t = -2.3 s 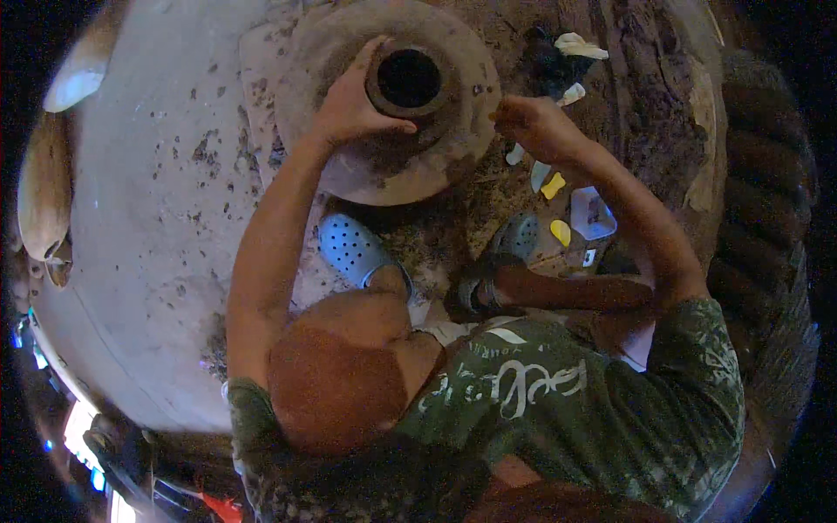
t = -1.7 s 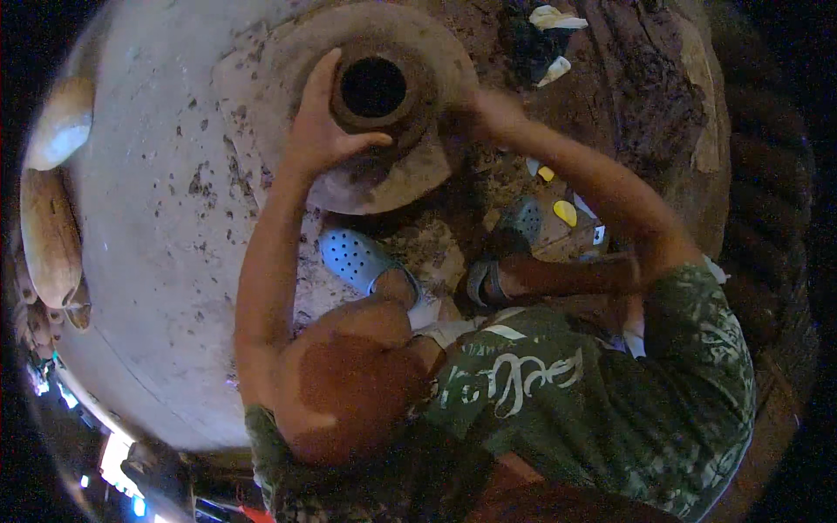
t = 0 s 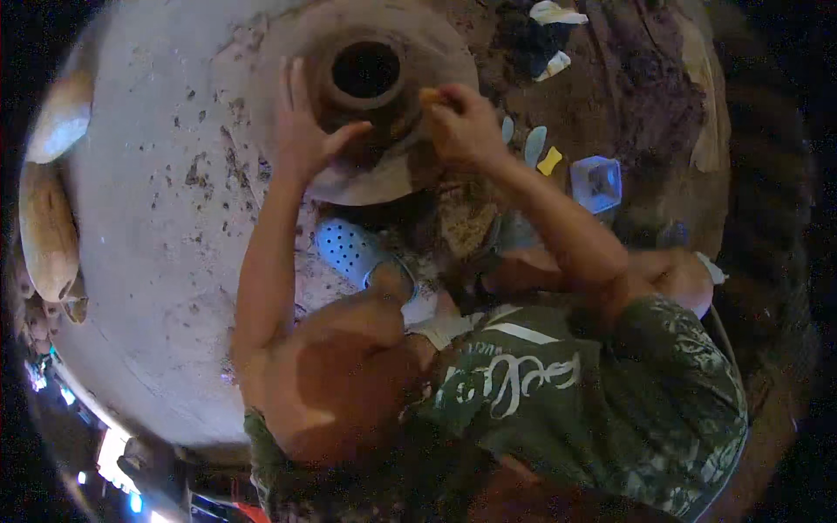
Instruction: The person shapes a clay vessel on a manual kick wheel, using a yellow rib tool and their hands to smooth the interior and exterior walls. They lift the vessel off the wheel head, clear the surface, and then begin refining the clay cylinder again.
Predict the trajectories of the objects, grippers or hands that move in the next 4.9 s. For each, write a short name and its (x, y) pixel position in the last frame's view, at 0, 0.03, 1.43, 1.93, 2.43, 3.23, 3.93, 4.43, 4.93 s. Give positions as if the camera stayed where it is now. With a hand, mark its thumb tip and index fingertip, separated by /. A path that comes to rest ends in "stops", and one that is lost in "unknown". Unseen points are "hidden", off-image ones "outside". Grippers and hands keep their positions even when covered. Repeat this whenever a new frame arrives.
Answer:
yellow oval rib tool: (429, 98) (439, 101) (563, 209) (563, 209) (563, 209) (563, 209) (563, 209) (563, 209) hidden
large pale blue rib tool: (535, 144) (535, 144) hidden (457, 101) (412, 103) (412, 99) (426, 107) (447, 175) (429, 91)
left hand: (366, 120)/(315, 60) (358, 124)/(306, 68) (369, 167)/(327, 146) (363, 150)/(300, 100) (374, 154)/(308, 111) (390, 157)/(311, 124) (454, 212)/(407, 148) (360, 161)/(324, 115) (371, 148)/(314, 102)
right hand: (428, 116)/(424, 99) (435, 109)/(433, 94) (542, 152)/(550, 147) (470, 113)/(462, 89) (440, 111)/(424, 93) (437, 101)/(420, 83) (437, 115)/(427, 97) (441, 172)/(441, 165) (445, 96)/(433, 80)

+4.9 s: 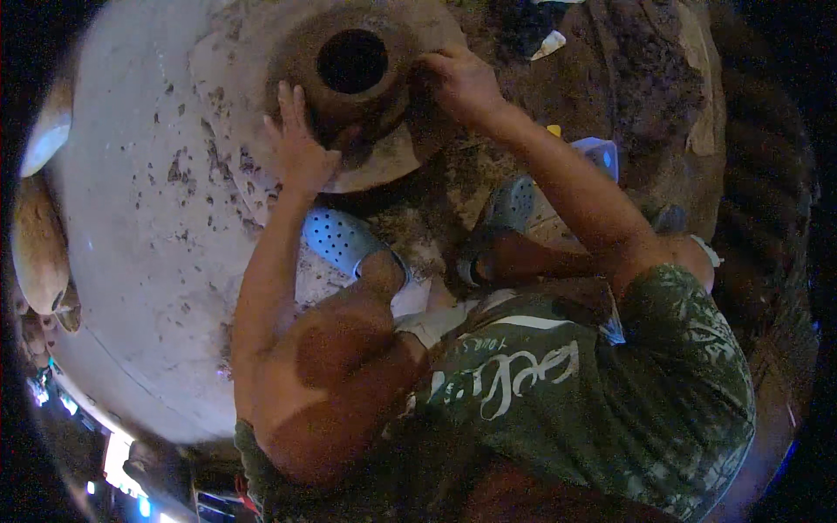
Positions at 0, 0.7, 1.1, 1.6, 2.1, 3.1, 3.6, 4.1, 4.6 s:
brown clay vessel: (353, 78) (344, 70) (339, 70) (346, 67) (346, 69) (344, 72) stops
large pale blue rib tool: (417, 71) (408, 69) (392, 92) (434, 159) (368, 119) (371, 113) (413, 52) (402, 57) (379, 167)
left hand: (356, 133)/(294, 87) (431, 174)/(404, 127) (417, 179)/(398, 137) (367, 146)/(324, 123) (361, 126)/(287, 92) (369, 133)/(297, 99) (347, 132)/(275, 88) (352, 132)/(276, 92) (361, 135)/(282, 109)
right hand: (433, 76)/(420, 60) (418, 73)/(409, 58) (403, 99)/(397, 86) (418, 146)/(410, 138) (392, 119)/(371, 110) (397, 133)/(375, 114) (429, 56)/(413, 39) (421, 62)/(400, 43) (385, 167)/(383, 165)

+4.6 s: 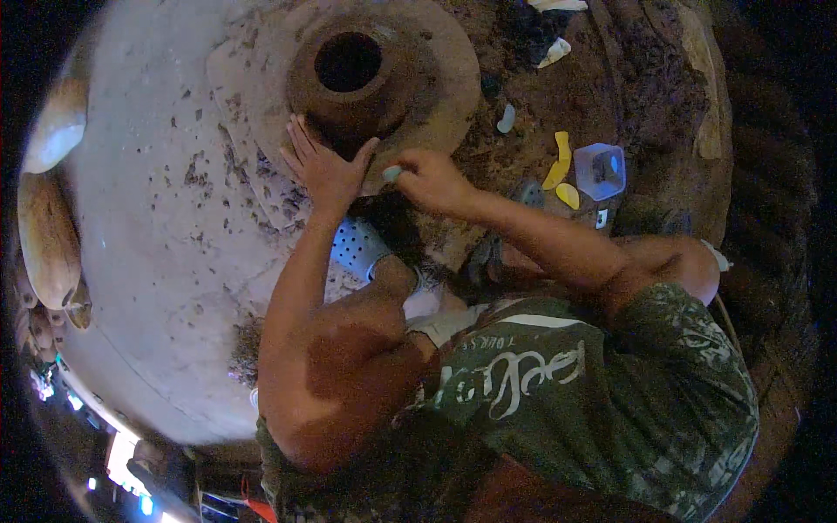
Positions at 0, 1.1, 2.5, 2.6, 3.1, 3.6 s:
brown clay vessel: (351, 81) (345, 81) (355, 78) (356, 76) (348, 79) (401, 82)
round pottery wheel head: (365, 95) (354, 96) (363, 91) (364, 91) (358, 93) (421, 96)
large pale blue rib tool: (392, 173) (417, 85) hidden hidden hidden hidden
left hand: (374, 143)/(297, 117) (364, 127)/(295, 86) (359, 150)/(298, 119) (377, 160)/(323, 129) (429, 220)/(422, 188) (364, 121)/(343, 32)
right hand: (398, 173)/(396, 171) (422, 67)/(414, 67) (446, 211)/(413, 205) (446, 174)/(415, 158) (547, 181)/(530, 162) (628, 196)/(630, 194)

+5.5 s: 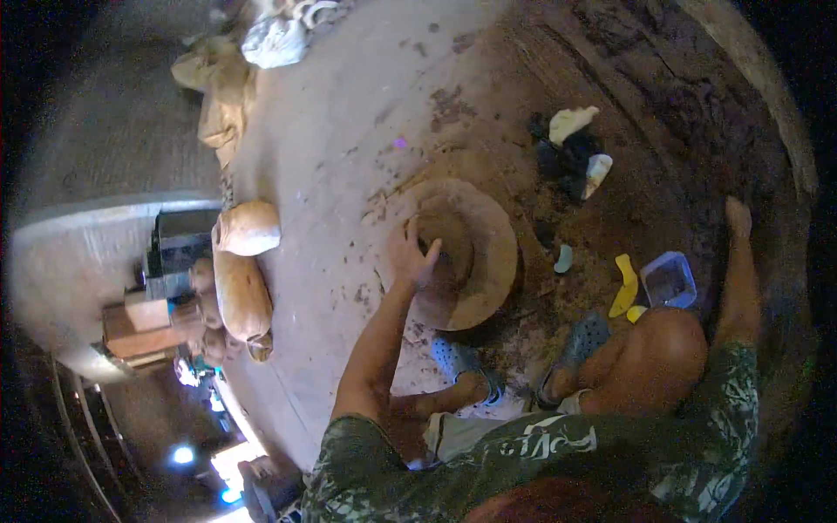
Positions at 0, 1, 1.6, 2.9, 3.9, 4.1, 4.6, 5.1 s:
lump of brown clay: hidden hidden hidden hidden (396, 253) (410, 263) (472, 283) (520, 298)
left hand: (451, 236)/(426, 209) (437, 243)/(412, 222) (446, 205)/(436, 174) (465, 304)/(535, 271) (384, 234)/(390, 206) (399, 259)/(410, 232) (532, 288)/(537, 277) (511, 284)/(531, 285)
right hand: (736, 210)/(744, 197) (719, 187)/(725, 187) (745, 117)/(736, 129) (480, 324)/(525, 244) (735, 339)/(742, 339) (742, 327)/(751, 323) (605, 296)/(598, 253) (521, 315)/(524, 302)

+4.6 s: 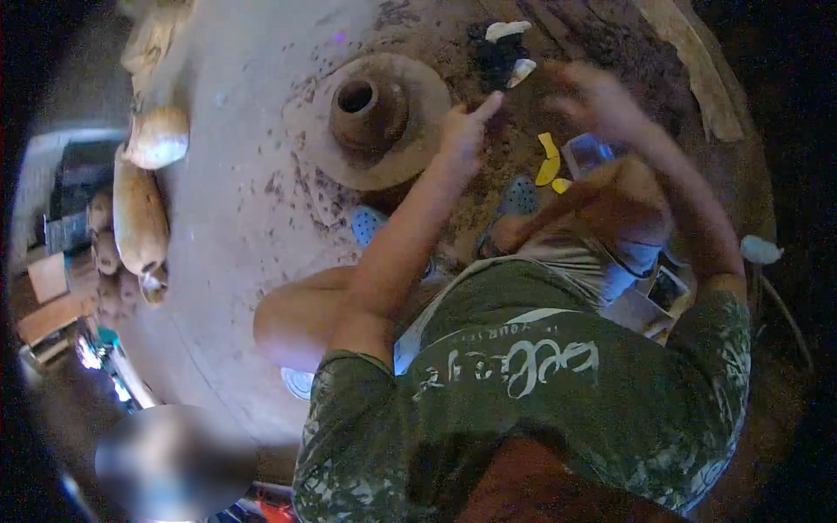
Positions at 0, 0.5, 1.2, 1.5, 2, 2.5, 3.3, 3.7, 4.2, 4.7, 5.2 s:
brown clay vessel: (366, 112) (366, 112) (366, 112) (366, 112) (374, 114) (380, 117) (373, 113) (381, 123) (377, 124) (378, 123) (380, 130)
lump of brown clay: (429, 110) (466, 143) (423, 152) (347, 154) (353, 145) (353, 143) (341, 159) (357, 158) stops
left hand: (495, 97)/(493, 104) (458, 130)/(473, 141) (422, 138)/(420, 145) (356, 142)/(334, 155) (371, 139)/(343, 146) (367, 143)/(340, 143) (344, 151)/(339, 154) (378, 164)/(342, 159) (375, 167)/(342, 160) (375, 161)/(336, 159) (384, 171)/(348, 164)
right hand: (561, 100)/(553, 68) (471, 150)/(472, 141) (446, 149)/(446, 139) (418, 149)/(413, 143) (402, 149)/(399, 146) (419, 143)/(410, 141) (434, 100)/(426, 91) (423, 116)/(425, 111) (410, 144)/(421, 145) (416, 92)/(413, 85) (418, 135)/(423, 111)

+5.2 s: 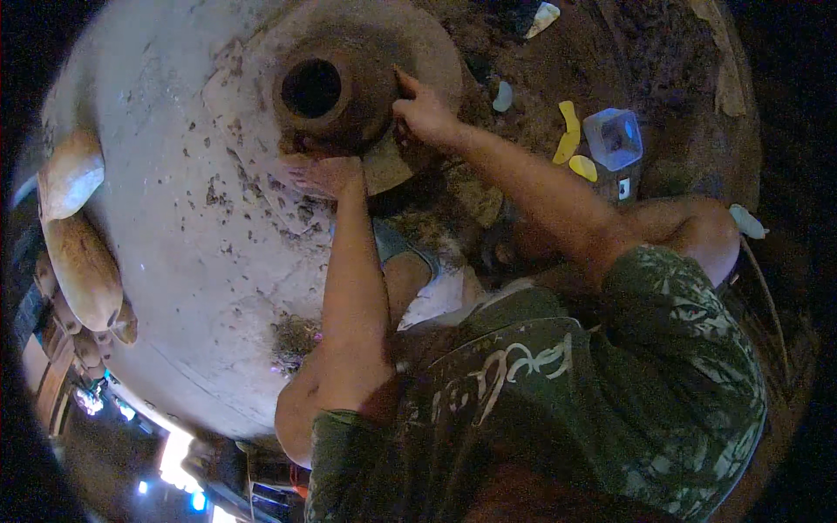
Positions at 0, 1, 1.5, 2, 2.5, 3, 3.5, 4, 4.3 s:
lump of brown clay: (301, 146) (382, 83) (414, 234) (328, 195) (286, 171) (294, 141) (294, 137) (296, 137) hidden
left hand: (342, 148)/(293, 149) (355, 18)/(377, 48) outside/(403, 122) (338, 186)/(326, 138) (293, 152)/(281, 153) (354, 139)/(289, 132) (347, 146)/(277, 117) (357, 143)/(280, 128) (354, 144)/(303, 148)
right hand: (394, 109)/(394, 68) (431, 82)/(426, 22) (536, 230)/(531, 73) (382, 181)/(347, 128) (423, 102)/(430, 94) (387, 107)/(392, 93) (389, 94)/(407, 81) (414, 77)/(385, 49) (410, 131)/(388, 76)

